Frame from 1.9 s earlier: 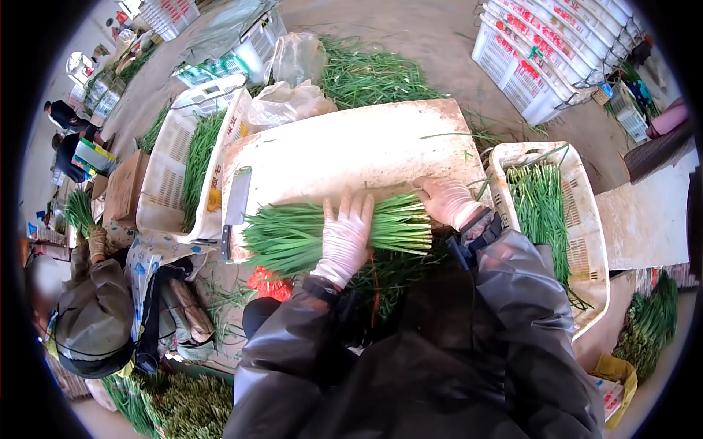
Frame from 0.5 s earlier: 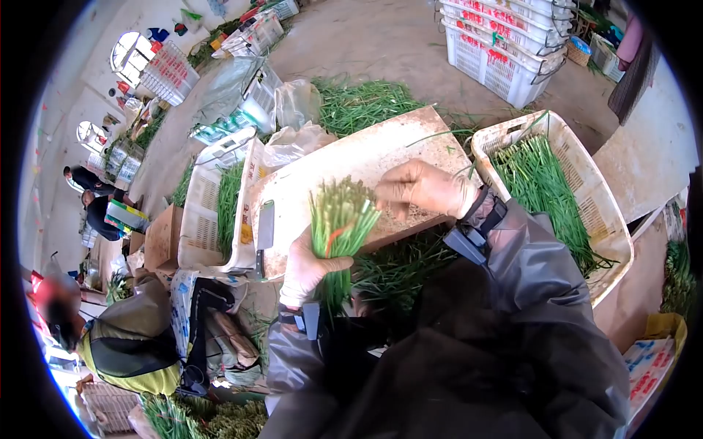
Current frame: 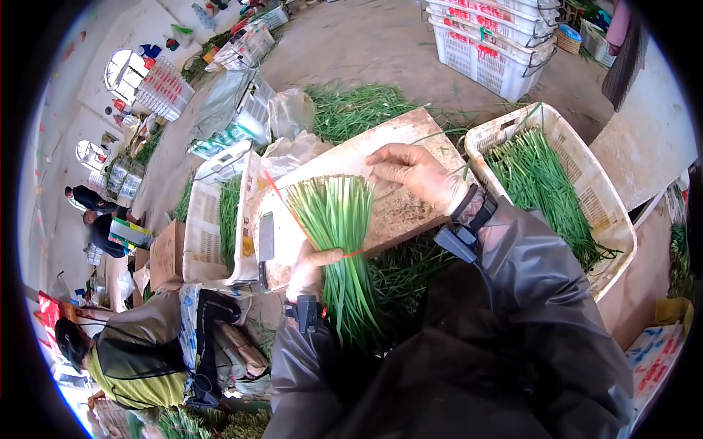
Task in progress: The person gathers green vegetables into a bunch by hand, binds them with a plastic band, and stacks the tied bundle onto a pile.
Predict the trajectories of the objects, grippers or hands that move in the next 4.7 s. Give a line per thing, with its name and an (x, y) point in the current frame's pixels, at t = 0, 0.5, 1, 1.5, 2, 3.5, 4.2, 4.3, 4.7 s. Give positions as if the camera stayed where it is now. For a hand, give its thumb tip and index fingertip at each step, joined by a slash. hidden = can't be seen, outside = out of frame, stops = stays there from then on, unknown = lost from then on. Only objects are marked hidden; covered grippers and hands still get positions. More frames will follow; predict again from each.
bundle of green chives tied with a red band: (343, 247) (363, 249) (369, 248) (367, 256) (368, 253) (374, 216) (412, 198) (420, 194) (592, 115)
left hand: (341, 255)/(342, 225) (374, 258)/(368, 230) (382, 258)/(370, 232) (358, 270)/(368, 230) (360, 263)/(371, 230) (351, 214)/(356, 191) (304, 195)/(318, 172) (284, 202)/(301, 175) (314, 187)/(335, 173)
right hand: (375, 170)/(367, 167) (374, 202)/(368, 178) (387, 198)/(387, 181) (379, 169)/(371, 165) (369, 193)/(359, 175) (375, 238)/(368, 185) (404, 220)/(407, 166) (406, 214)/(409, 156) (581, 119)/(602, 72)

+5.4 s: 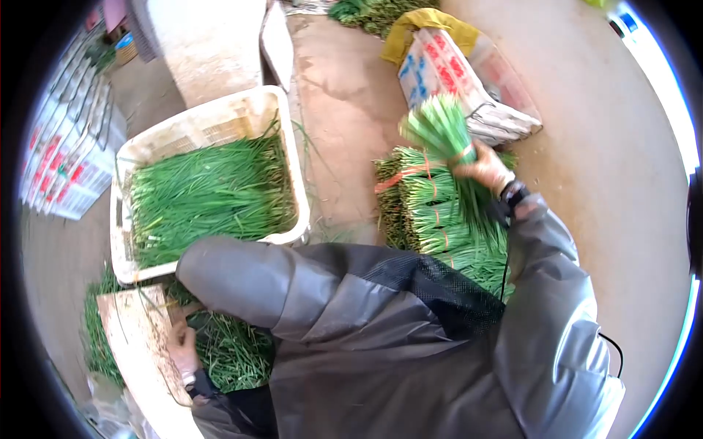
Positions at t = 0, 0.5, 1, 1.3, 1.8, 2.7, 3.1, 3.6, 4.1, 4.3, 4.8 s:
bundle of green chives tied with a red band: (464, 162) (432, 265) (470, 259) (511, 267) (470, 315) (461, 317) (454, 316) hidden hidden hidden hidden
left hand: (189, 331)/(181, 324) (216, 337)/(207, 325) (214, 353)/(206, 340) (217, 353)/(211, 345) (212, 352)/(206, 347) (208, 347)/(202, 342) (208, 350)/(198, 345) (201, 362)/(202, 363) (201, 406)/(200, 405) (199, 418)/(199, 418) (192, 438)/(190, 436)
right hand: (455, 170)/(456, 147) (423, 268)/(425, 252) (471, 257)/(466, 246) (510, 267)/(509, 259) (482, 321)/(459, 310) (470, 313)/(451, 300) (458, 312)/(447, 297) (410, 249)/(408, 243) (265, 194)/(254, 190) (260, 195)/(255, 202) (257, 208)/(253, 207)

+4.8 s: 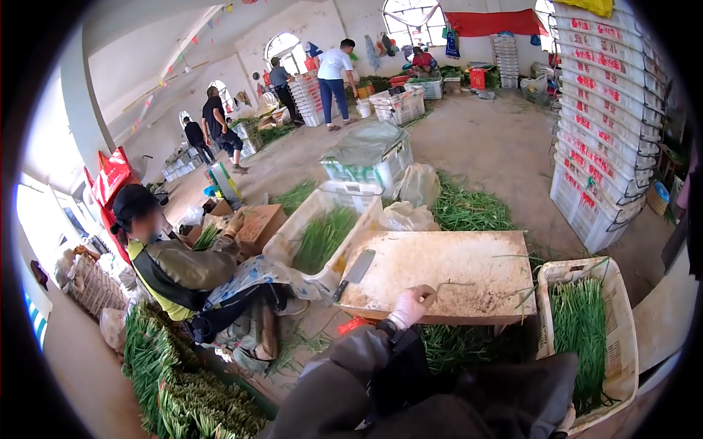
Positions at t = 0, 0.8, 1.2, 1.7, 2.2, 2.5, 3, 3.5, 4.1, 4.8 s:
small red plastic strip: hidden hidden hidden hidden hidden hidden (406, 278) (485, 286) (497, 301) hidden
left hand: (433, 296)/(434, 293) (340, 397)/(338, 401) (349, 377)/(349, 381) (371, 354)/(368, 356) (369, 342)/(366, 345) (359, 342)/(360, 342) (402, 290)/(405, 286) (482, 292)/(481, 289) (495, 303)/(495, 300) (481, 298)/(484, 296)
right hand: (566, 400)/(565, 396) (570, 399)/(572, 397) (566, 392)/(568, 390) (566, 389)/(568, 388) (563, 385)/(565, 383) (559, 380)/(561, 378) (561, 378)/(562, 377) (568, 378)/(570, 377) (543, 303)/(549, 288) (483, 297)/(485, 297)

